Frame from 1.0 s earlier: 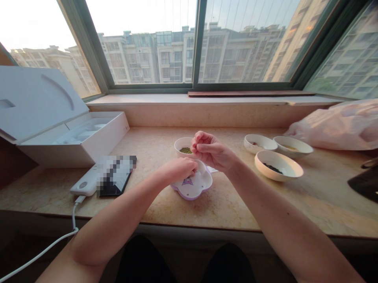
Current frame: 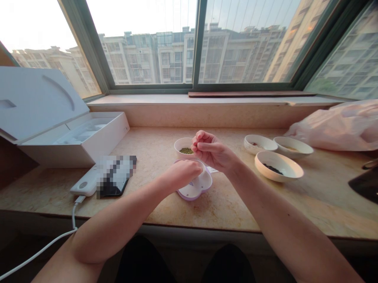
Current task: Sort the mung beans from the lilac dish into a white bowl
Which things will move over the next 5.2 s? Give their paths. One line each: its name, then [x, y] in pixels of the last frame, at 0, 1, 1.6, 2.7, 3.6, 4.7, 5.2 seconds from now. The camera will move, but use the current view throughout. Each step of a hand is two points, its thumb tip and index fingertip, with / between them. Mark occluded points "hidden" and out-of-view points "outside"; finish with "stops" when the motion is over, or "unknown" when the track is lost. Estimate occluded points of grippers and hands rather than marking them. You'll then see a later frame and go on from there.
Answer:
mung bean: hidden [191, 149] [187, 142] hidden hidden hidden hidden
mung bean: hidden hidden hidden [180, 167] [194, 151] [191, 140] [189, 145]
left hand: [193, 173]/[194, 178] [191, 157]/[186, 148] [189, 144]/[186, 139] [184, 141]/[187, 142] [183, 171]/[187, 177] [187, 173]/[185, 179] [182, 169]/[186, 176]
right hand: [197, 147]/[200, 139] [193, 148]/[189, 148] [182, 179]/[177, 176] [182, 168]/[181, 172] [194, 147]/[203, 147] [193, 138]/[198, 138] [192, 148]/[188, 148]

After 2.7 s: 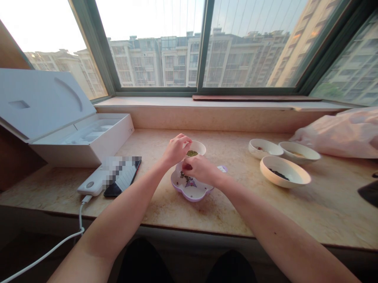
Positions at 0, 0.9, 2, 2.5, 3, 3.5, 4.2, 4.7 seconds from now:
mung bean: [184, 170] [200, 155] [198, 143] [194, 148] [194, 150] [196, 148] hidden hidden
left hand: [189, 144]/[192, 145] [188, 174]/[191, 180] [191, 175]/[190, 182] [187, 172]/[190, 179] [194, 176]/[196, 183] [194, 172]/[198, 177] [197, 148]/[193, 154] [195, 148]/[190, 156]
right hand: [186, 171]/[186, 174] [202, 150]/[209, 151] [200, 141]/[204, 142] [197, 151]/[192, 151] [195, 151]/[193, 152] [197, 150]/[195, 150] [192, 162]/[191, 164] [196, 188]/[191, 187]

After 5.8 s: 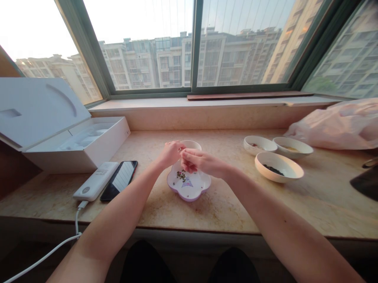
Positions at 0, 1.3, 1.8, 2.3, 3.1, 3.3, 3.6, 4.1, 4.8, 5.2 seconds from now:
mung bean: [182, 157] [190, 145] [194, 144] hidden hidden hidden hidden hidden hidden hidden
mung bean: hidden hidden hidden hidden hidden [180, 163] [190, 152] [195, 154] [195, 149] [190, 145]
left hand: [185, 152]/[186, 154] [171, 182]/[175, 183] [170, 181]/[175, 183] [175, 166]/[177, 169] [178, 159]/[177, 161] [178, 159]/[177, 162] unknown
right hand: [180, 154]/[186, 166] [190, 146]/[191, 149] [195, 145]/[194, 146] [178, 182]/[178, 182] [181, 174]/[181, 176] [180, 166]/[180, 164] [193, 151]/[197, 149] [201, 152]/[204, 150] [196, 150]/[201, 147] [188, 145]/[191, 145]

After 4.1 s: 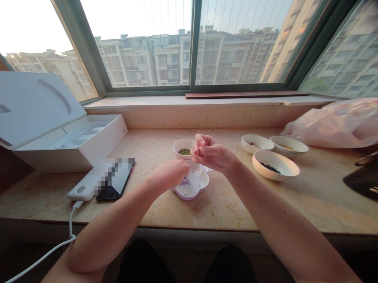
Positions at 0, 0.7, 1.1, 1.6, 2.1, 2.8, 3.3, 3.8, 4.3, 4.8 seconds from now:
mung bean: [193, 152] [193, 148] [188, 143] hidden hidden hidden hidden hidden hidden hidden
mung bean: hidden hidden hidden [193, 151] [181, 148] [180, 140] hidden hidden hidden hidden
mung bean: hidden hidden hidden hidden hidden hidden [182, 163] [186, 154] [190, 150] [192, 145]
right hand: [199, 150]/[202, 148] [195, 148]/[199, 145] [186, 144]/[189, 144] [193, 149]/[189, 147] [197, 172]/[193, 176] [194, 172]/[191, 175] [181, 167]/[184, 162] [190, 154]/[193, 146] [194, 150]/[197, 143] [193, 144]/[197, 138]

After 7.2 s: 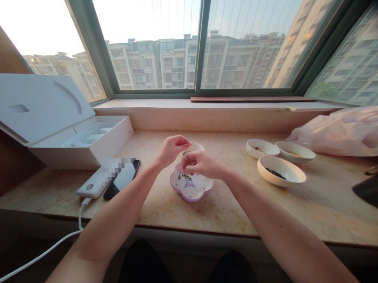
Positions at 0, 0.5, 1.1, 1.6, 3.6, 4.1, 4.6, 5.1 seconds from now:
mung bean: [184, 169] [193, 156] [200, 152] [195, 147] hidden hidden hidden hidden
mung bean: hidden hidden hidden hidden hidden hidden [182, 170] [197, 151]
left hand: [191, 148]/[189, 147] [190, 156]/[188, 159] [187, 177]/[189, 183] [192, 176]/[192, 183] [195, 146]/[193, 144] [188, 149]/[191, 150] [185, 147]/[189, 147] [187, 165]/[190, 171]
right hand: [185, 171]/[184, 171] [195, 157]/[200, 153] [203, 153]/[209, 148] [196, 149]/[201, 146] unknown

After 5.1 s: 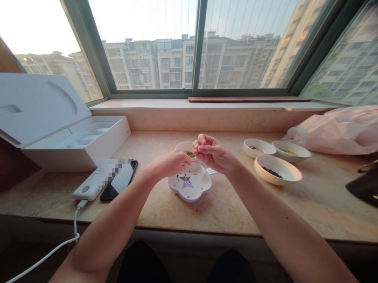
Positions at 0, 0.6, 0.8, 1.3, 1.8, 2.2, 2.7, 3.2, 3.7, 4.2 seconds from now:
mung bean: hidden hidden hidden [201, 170] [193, 151] [192, 149] [189, 147] hidden hidden hidden
mung bean: hidden hidden hidden hidden hidden hidden hidden hidden [184, 162] [198, 151]
left hand: [185, 165]/[188, 171] [191, 174]/[191, 181] [191, 174]/[193, 180] [196, 171]/[200, 175] [195, 153]/[194, 150] [194, 151]/[192, 146] [189, 147]/[190, 148] [186, 150]/[189, 151] [179, 147]/[182, 150] [188, 174]/[189, 182]
right hand: [197, 150]/[204, 147] [204, 151]/[211, 146] [205, 151]/[211, 146] [193, 146]/[198, 144] [193, 153]/[192, 153] [186, 170]/[187, 172] [186, 179]/[182, 181] [184, 176]/[181, 180] [183, 165]/[186, 161] [202, 152]/[208, 146]

